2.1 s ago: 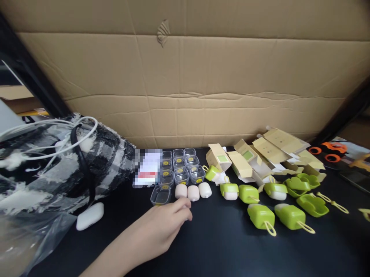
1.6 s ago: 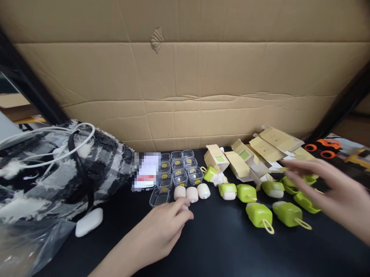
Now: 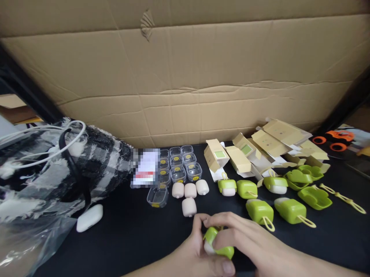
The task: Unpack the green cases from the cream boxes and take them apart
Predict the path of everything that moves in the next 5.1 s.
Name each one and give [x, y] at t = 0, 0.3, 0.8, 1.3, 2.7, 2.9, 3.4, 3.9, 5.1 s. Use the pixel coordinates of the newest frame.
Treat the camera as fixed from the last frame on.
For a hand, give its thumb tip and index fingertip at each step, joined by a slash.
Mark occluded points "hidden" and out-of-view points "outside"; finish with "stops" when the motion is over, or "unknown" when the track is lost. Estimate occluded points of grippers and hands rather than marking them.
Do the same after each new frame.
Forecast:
green case shell: [220, 242] [222, 249] [217, 244] [237, 219] [215, 228] [214, 228] [218, 247] [231, 223] [326, 198]
pale pink pod: [209, 247] [212, 254] [214, 261] [216, 269] [173, 206] stops
yellow loop strap: [230, 224] [228, 228] [225, 235] [247, 209] [227, 223] [226, 224] [230, 243] [214, 241] hidden
left hand: [229, 267]/[216, 230] outside/[228, 227] outside/[239, 237] outside/[223, 250] [220, 238]/[220, 228] [219, 238]/[219, 229] [223, 250]/[221, 242] [215, 249]/[204, 246] [223, 267]/[224, 246]
right hand: [228, 275]/[213, 256] outside/[210, 254] outside/[207, 271] [243, 243]/[229, 209] [232, 240]/[220, 215] [224, 228]/[224, 227] [223, 272]/[210, 232] [237, 236]/[237, 231] [304, 202]/[295, 193]

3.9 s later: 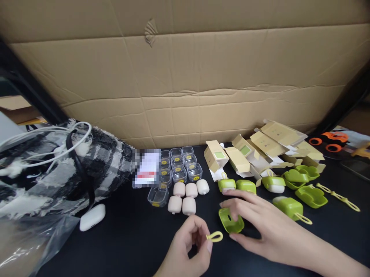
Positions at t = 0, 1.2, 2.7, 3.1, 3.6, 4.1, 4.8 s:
green case shell: [231, 220] [319, 193] stops
green case shell: [227, 185] [227, 185] [227, 185] [225, 186] [215, 237] [220, 261] [249, 230]
pale pink pod: [228, 191] [228, 191] [228, 191] [221, 213] [208, 251] [209, 264] [213, 262]
yellow loop strap: [214, 237] hidden hidden [338, 192] stops
yellow loop strap: hidden hidden hidden hidden [219, 220] [235, 220] [271, 220]
left hand: [216, 245]/[205, 242] [224, 262]/[224, 243] [222, 265]/[224, 255] [224, 252]/[222, 249] [204, 227]/[220, 236] [232, 271]/[224, 239] outside/[222, 249]
right hand: [237, 232]/[237, 227] [299, 199]/[291, 190] unknown

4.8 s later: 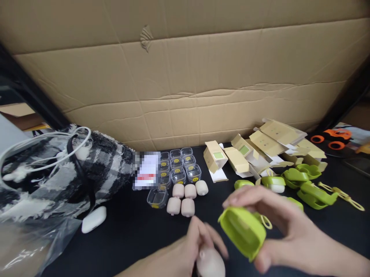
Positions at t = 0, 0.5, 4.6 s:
green case shell: [243, 232] [251, 215] [346, 218]
pale pink pod: [210, 264] [203, 202] [201, 204]
yellow loop strap: [265, 222] [251, 210] [339, 194]
left hand: outside/[219, 251] [203, 210]/[206, 198] [218, 243]/[221, 251]
right hand: [251, 271]/[236, 214] [254, 241]/[244, 190] [254, 220]/[267, 215]

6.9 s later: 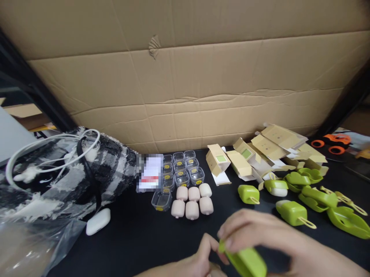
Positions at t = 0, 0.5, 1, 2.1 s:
green case shell: [244, 260] [316, 223] [282, 211] [222, 239]
pale pink pod: [216, 273] [220, 189] [218, 189] [217, 189]
yellow loop strap: [251, 231] [307, 211] [281, 206] [231, 233]
left hand: outside/[219, 261] [225, 201]/[228, 188] [221, 199]/[225, 182] [225, 249]/[223, 237]
right hand: outside/[229, 257] [347, 272]/[304, 191] [279, 236]/[273, 184] [228, 236]/[236, 246]

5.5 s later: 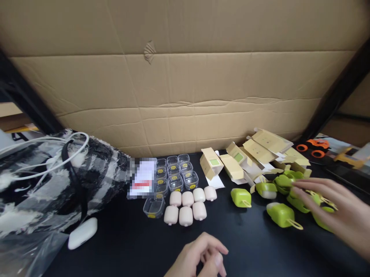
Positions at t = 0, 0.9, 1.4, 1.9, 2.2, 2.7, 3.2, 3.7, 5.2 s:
green case shell: [241, 198] [222, 250] [222, 257] [224, 261] [238, 252] [263, 206] [273, 206] [225, 237] [219, 248]
off-white pod: hidden [214, 258] [212, 263] [213, 266] [218, 270] [215, 207] stops
yellow loop strap: [247, 204] hidden hidden hidden hidden [264, 205] [273, 205] [235, 228] [228, 242]
left hand: [223, 253]/[227, 256] [213, 244]/[213, 245] outside/[214, 245] [216, 248]/[217, 249] outside/[226, 257] [216, 214]/[219, 201] [221, 217]/[219, 202] [228, 242]/[227, 240] [230, 256]/[217, 250]

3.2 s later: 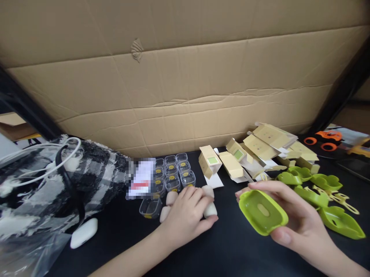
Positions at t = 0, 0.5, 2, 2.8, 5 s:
green case shell: [263, 212] [217, 240] [210, 252] [219, 263] [158, 248]
green case with white pod and strap: [281, 215] [281, 215] [281, 215] [281, 215] [227, 253]
yellow loop strap: [264, 210] [226, 232] [217, 247] hidden [337, 200]
left hand: [216, 218]/[215, 203] [221, 245]/[222, 243] [222, 260]/[211, 253] [223, 265]/[213, 259] [232, 255]/[230, 230]
right hand: [273, 230]/[252, 189] outside/[208, 230] [222, 248]/[226, 256] [226, 271]/[207, 257] outside/[216, 252]

